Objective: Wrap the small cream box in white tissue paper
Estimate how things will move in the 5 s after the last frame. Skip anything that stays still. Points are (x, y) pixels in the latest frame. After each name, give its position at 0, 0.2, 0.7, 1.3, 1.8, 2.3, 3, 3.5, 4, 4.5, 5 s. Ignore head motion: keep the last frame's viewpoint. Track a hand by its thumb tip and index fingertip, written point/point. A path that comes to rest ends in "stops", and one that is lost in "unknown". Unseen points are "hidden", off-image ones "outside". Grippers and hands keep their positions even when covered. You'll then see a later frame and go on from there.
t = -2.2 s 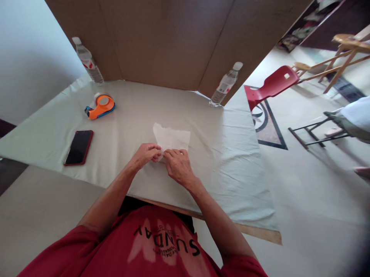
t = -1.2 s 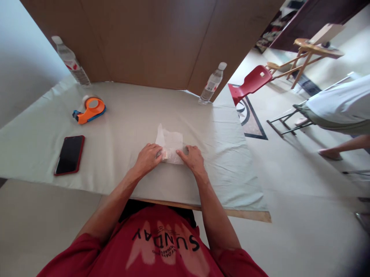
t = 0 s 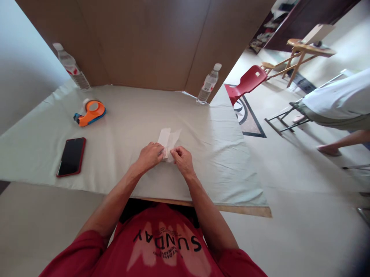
white tissue paper: (168, 141) (166, 140) (164, 139) (165, 139) (166, 141) (166, 144) (163, 153) (162, 158) (162, 153) stops
left hand: (160, 153)/(163, 154) (160, 153)/(163, 155) (161, 154)/(164, 155) (163, 153)/(164, 150) (164, 155)/(167, 146) (164, 155)/(168, 149) (163, 153)/(160, 141) (157, 162)/(162, 151) (161, 151)/(159, 153) (164, 155)/(162, 144) (165, 156)/(164, 147)
right hand: (172, 150)/(172, 154) (167, 150)/(167, 153) (166, 156)/(161, 153) (165, 159)/(164, 152) (171, 149)/(166, 147) (166, 138)/(167, 138) (165, 150)/(161, 150) (165, 164)/(159, 158) (165, 151)/(164, 153) (166, 147)/(164, 150) (163, 144)/(162, 145)

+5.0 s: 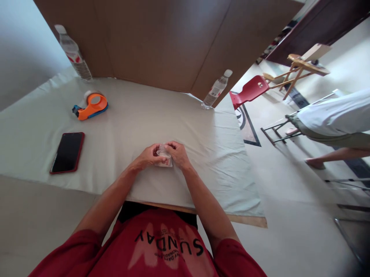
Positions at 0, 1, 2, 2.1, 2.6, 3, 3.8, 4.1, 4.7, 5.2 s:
left hand: (167, 159)/(166, 149) (166, 156)/(164, 153) (162, 157)/(164, 154) (162, 156)/(164, 154) (161, 156)/(164, 154) (161, 156)/(164, 153) (160, 155)/(161, 141) (161, 154)/(161, 139) stops
right hand: (165, 146)/(164, 147) (162, 149)/(160, 153) (162, 158)/(159, 154) (161, 160)/(160, 153) (161, 163)/(161, 151) (160, 164)/(162, 149) (162, 163)/(171, 140) (161, 162)/(169, 139) (164, 159)/(169, 138) (166, 161)/(170, 138)

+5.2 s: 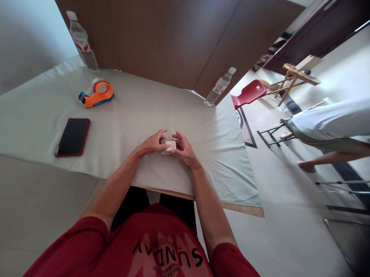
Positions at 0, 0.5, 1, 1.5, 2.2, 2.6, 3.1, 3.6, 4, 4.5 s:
left hand: (168, 146)/(167, 130) (168, 147)/(168, 131) (169, 148)/(169, 131) (171, 149)/(170, 134) (171, 149)/(170, 137) (170, 149)/(171, 137) (171, 151)/(171, 137) (167, 149)/(167, 134) (170, 150)/(167, 136) (172, 155)/(172, 136)
right hand: (171, 150)/(175, 130) (170, 150)/(173, 132) (170, 139)/(169, 138) (171, 140)/(171, 143) (170, 156)/(168, 145) (169, 156)/(169, 143) (167, 157)/(167, 145) (178, 150)/(178, 140) (179, 145)/(175, 143) (173, 145)/(170, 146)

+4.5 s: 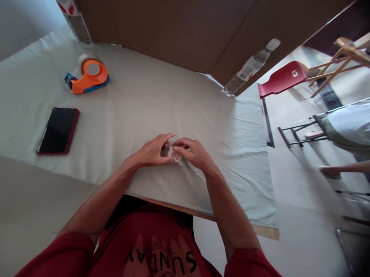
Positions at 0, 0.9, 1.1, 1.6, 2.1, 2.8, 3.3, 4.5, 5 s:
white tissue paper: (175, 155) (175, 153) (174, 142) (174, 138) (178, 139) (178, 136) (179, 132) (176, 138) (175, 138)
small cream box: (175, 155) (175, 157) (173, 146) (169, 149) (175, 151) (175, 151) (175, 151) (217, 142) (219, 142)
left hand: (173, 159)/(176, 135) (172, 161)/(177, 134) (172, 156)/(175, 128) (170, 143)/(172, 132) (166, 139)/(170, 129) (156, 131)/(155, 131) (160, 134)/(159, 124) (173, 158)/(169, 133) (173, 157)/(168, 133)
right hand: (175, 147)/(172, 148) (178, 142)/(177, 145) (179, 135)/(177, 139) (187, 112)/(186, 115) (184, 131)/(183, 134) (192, 128)/(192, 132) (196, 128)/(197, 125) (216, 143)/(221, 133) (176, 156)/(178, 142)

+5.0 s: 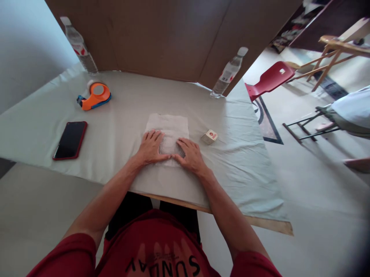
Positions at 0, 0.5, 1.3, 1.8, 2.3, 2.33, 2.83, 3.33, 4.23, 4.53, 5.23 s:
white tissue paper: (168, 137) (168, 137) (168, 137) (168, 137) (168, 137) (168, 137) (169, 128) (169, 127) (168, 130) stops
small cream box: (210, 137) (210, 137) (202, 133) (168, 139) (168, 139) (168, 139) (168, 138) (169, 140) hidden hidden hidden
left hand: (170, 156)/(164, 135) (164, 151)/(165, 137) (162, 150)/(161, 135) (159, 151)/(159, 135) (156, 164)/(163, 153) (155, 164)/(162, 155) (160, 142)/(160, 142) (166, 137)/(162, 139) (158, 137)/(154, 135) (154, 139)/(146, 135) (159, 139)/(153, 139)
right hand: (172, 154)/(173, 142) (172, 154)/(174, 143) (198, 138)/(204, 128) (170, 146)/(168, 131) (171, 145)/(170, 135) (171, 146)/(170, 135) (174, 146)/(176, 143) (175, 138)/(178, 141) (167, 145)/(164, 140) (166, 144)/(163, 140) (164, 144)/(163, 141)

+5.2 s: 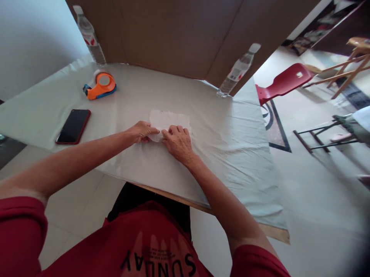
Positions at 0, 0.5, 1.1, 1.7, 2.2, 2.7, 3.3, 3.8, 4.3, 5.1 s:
white tissue paper: (168, 123) (173, 121) (178, 125) (178, 126) (178, 125) (176, 121) (174, 121) (173, 120) (175, 126) (174, 126)
left hand: (160, 133)/(154, 132) (165, 129)/(162, 129) (166, 135)/(168, 136) (168, 136)/(170, 137) (168, 137)/(169, 138) (168, 135)/(171, 137) (171, 136)/(173, 131) (173, 137)/(173, 129) (172, 138)/(175, 127) (172, 138)/(177, 135)
right hand: (164, 138)/(163, 135) (166, 141)/(164, 130) (183, 138)/(190, 133) (182, 137)/(187, 139) (180, 135)/(184, 139) (173, 133)/(170, 137) (174, 141)/(169, 136) (176, 141)/(169, 138) (184, 129)/(181, 127) (172, 119)/(176, 121)

